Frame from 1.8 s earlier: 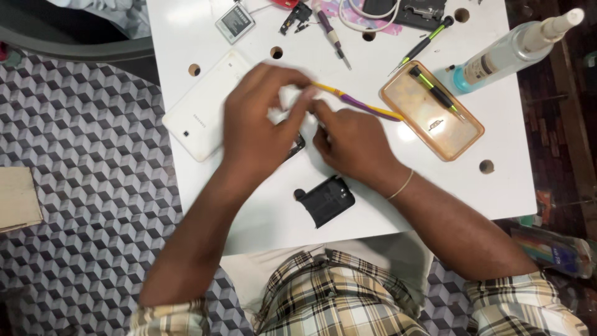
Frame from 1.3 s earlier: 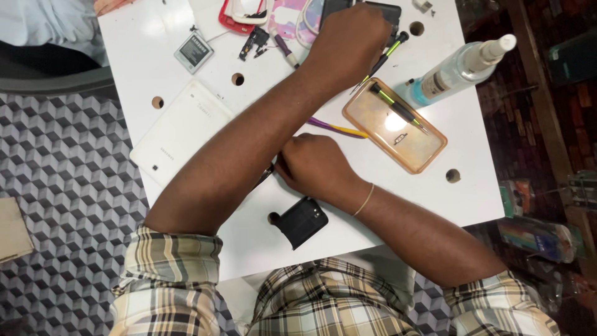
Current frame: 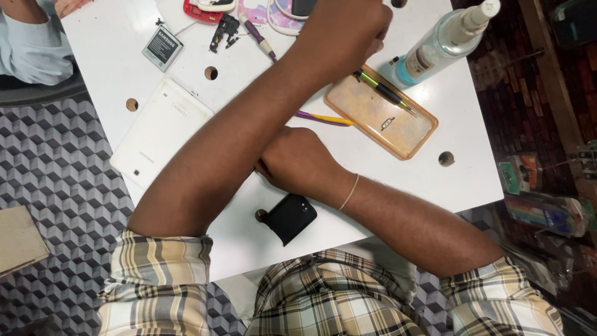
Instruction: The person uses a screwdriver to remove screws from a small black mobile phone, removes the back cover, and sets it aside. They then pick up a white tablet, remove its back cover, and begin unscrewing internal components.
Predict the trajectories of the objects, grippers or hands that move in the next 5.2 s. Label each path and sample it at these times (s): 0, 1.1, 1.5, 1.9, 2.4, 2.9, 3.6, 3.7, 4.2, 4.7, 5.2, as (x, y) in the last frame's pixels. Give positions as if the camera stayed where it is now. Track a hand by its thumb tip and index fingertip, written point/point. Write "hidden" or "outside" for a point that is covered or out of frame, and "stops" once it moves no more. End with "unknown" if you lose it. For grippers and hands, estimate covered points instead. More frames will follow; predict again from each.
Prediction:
silver precision screwdriver: hidden hidden (265, 123) (276, 115) (263, 130) (267, 124) (261, 138) (265, 128) stops
left hand: (379, 44)/(372, 38) (316, 106)/(313, 96) (228, 172)/(215, 150) (242, 189)/(226, 165) (244, 191)/(205, 157) (242, 198)/(205, 163) (244, 195)/(211, 161) (244, 196)/(212, 162) (244, 201)/(217, 169) (221, 178)/(178, 141) (224, 189)/(193, 164)
right hand: (254, 157)/(260, 152) (262, 158)/(264, 152) (266, 140)/(254, 109) (270, 118)/(281, 83) (261, 137)/(267, 104) (264, 133)/(274, 98) (259, 143)/(264, 112) (261, 132)/(269, 102) stops

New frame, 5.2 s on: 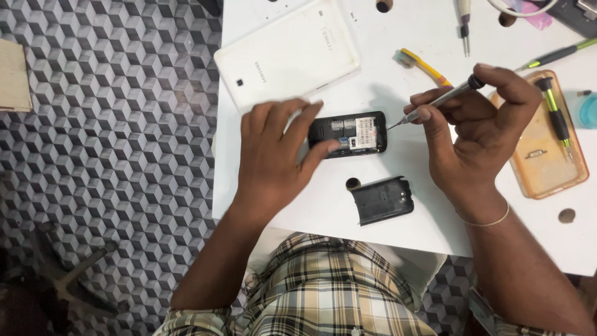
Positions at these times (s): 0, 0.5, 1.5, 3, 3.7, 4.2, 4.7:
small black mobile phone: (348, 134) (349, 147) (346, 137) (350, 149) (350, 150) (352, 151) (347, 149)
silver precision screwdriver: (438, 102) (406, 100) (485, 102) (474, 177) stops
left hand: (336, 148)/(317, 107) (331, 172)/(318, 125) (335, 165)/(319, 125) (344, 178)/(327, 124) (329, 155)/(321, 121) (335, 161)/(325, 123) (339, 173)/(332, 131)
right hand: (425, 105)/(479, 81) (422, 108)/(467, 82) (474, 108)/(470, 71) (243, 268)/(241, 258) (241, 276)/(208, 277) (393, 77)/(397, 34) (364, 168)/(364, 129)

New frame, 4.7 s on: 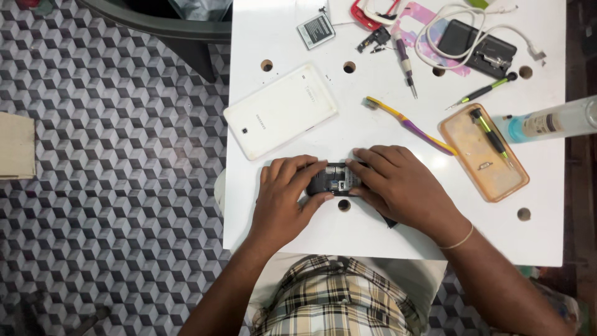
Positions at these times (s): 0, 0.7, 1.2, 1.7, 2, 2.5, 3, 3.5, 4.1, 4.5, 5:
black phone back cover: (389, 217) (400, 208) (408, 202) (407, 202) (378, 184) (363, 184) (343, 191) (339, 187) (337, 188) (329, 184) (328, 193)
right hand: (353, 194)/(349, 161) (356, 199)/(350, 163) (401, 227)/(396, 194) (415, 202)/(405, 188) (369, 183)/(375, 153) (368, 200)/(370, 167) (359, 208)/(352, 187) (354, 208)/(350, 188) (354, 209)/(351, 188) (364, 205)/(342, 187) (348, 205)/(337, 172)

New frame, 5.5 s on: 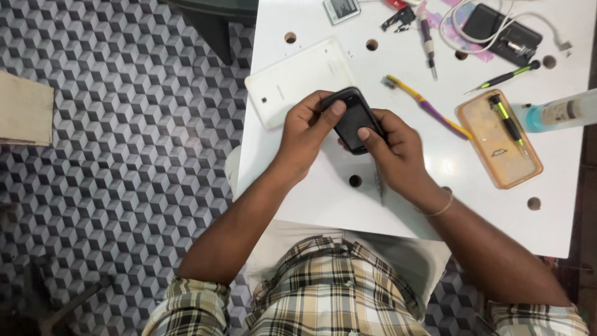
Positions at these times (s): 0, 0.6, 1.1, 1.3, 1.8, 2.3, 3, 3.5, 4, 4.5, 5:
small black mobile phone: (354, 120) (390, 108) (376, 82) (359, 74) (354, 85) (369, 94) (348, 110) stops
silver precision screwdriver: (379, 177) (379, 177) (379, 177) (379, 177) (435, 122) (435, 129) hidden hidden hidden hidden hidden
left hand: (343, 103)/(345, 105) (372, 128)/(362, 128) (358, 106)/(357, 105) (350, 97)/(349, 97) (346, 103)/(352, 95) (353, 112)/(355, 105) (333, 90)/(333, 101) stops
right hand: (361, 130)/(354, 117) (417, 91)/(401, 80) (369, 117)/(387, 73) (344, 187)/(367, 167) (425, 130)/(438, 126) (369, 125)/(376, 86) (367, 140)/(361, 99) (369, 141)/(360, 100) (370, 142)/(361, 100) (371, 141)/(362, 99) (360, 135)/(358, 100)

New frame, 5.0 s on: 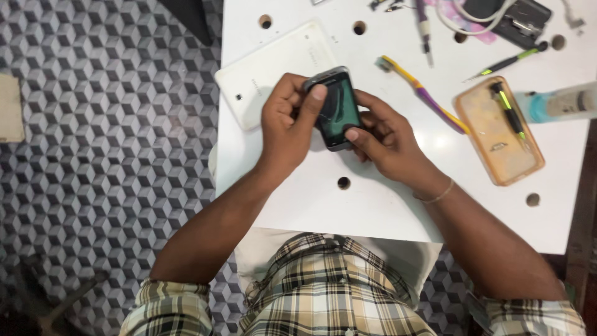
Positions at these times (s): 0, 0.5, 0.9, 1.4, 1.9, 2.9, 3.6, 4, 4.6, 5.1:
small black mobile phone: (334, 108) (468, 52) (462, 53) (472, 58) stops
silver precision screwdriver: hidden (411, 166) (398, 166) (388, 148) (432, 177) (433, 161) (421, 150) (422, 152) (439, 181) (436, 232)
white Samsung tablet: (277, 73) (277, 73) (277, 73) (277, 73) (288, 75) (362, 165) (363, 168) (362, 168) (369, 158) (367, 169)
white tablet back cover: (277, 73) (277, 73) (277, 73) (277, 73) (288, 75) (362, 165) (362, 168) (361, 168) (366, 176) (362, 213)
left hand: (319, 89)/(318, 96) (389, 195)/(402, 154) (375, 168)/(392, 160) (360, 156)/(376, 147) (310, 109)/(269, 42) (341, 207)/(323, 130) (338, 212)/(334, 135) (339, 209)/(334, 135) (341, 203)/(335, 150) (320, 213)/(324, 208)
right hand: (349, 133)/(346, 93) (458, 76)/(474, 44) (472, 62)/(480, 43) (393, 156)/(401, 143) (426, 159)/(446, 158) (396, 184)/(421, 135) (401, 200)/(410, 127) (400, 198)/(412, 127) (401, 195)/(422, 155) (401, 217)/(414, 209)

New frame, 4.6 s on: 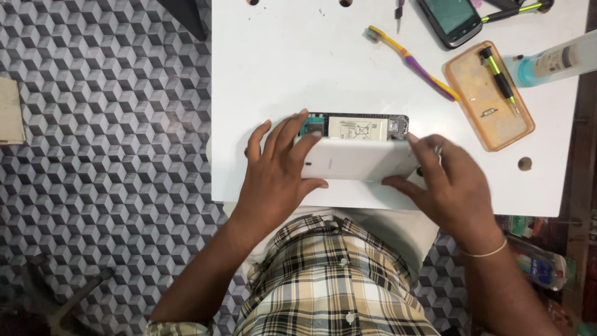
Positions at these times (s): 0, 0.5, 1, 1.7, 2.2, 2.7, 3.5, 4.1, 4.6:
silver precision screwdriver: (429, 161) (428, 213) (457, 178) (446, 165) (439, 140) (414, 135) stops
white tablet back cover: (353, 160) (351, 198) (308, 128) (282, 75) (275, 71) stops
left hand: (330, 189)/(317, 134) (309, 201)/(311, 195) (267, 143)/(271, 150) (261, 139)/(276, 117) (325, 188)/(312, 143) (321, 182)/(306, 133) (320, 177)/(318, 153) (313, 168)/(311, 147) (354, 198)/(358, 172)
right hand: (392, 177)/(409, 133) (393, 199)/(404, 190) (426, 199)/(482, 168) (442, 170)/(442, 154) (426, 146)/(431, 128) (387, 183)/(403, 142) (415, 158)/(414, 147) (412, 163)/(414, 147) (418, 163)/(417, 144)

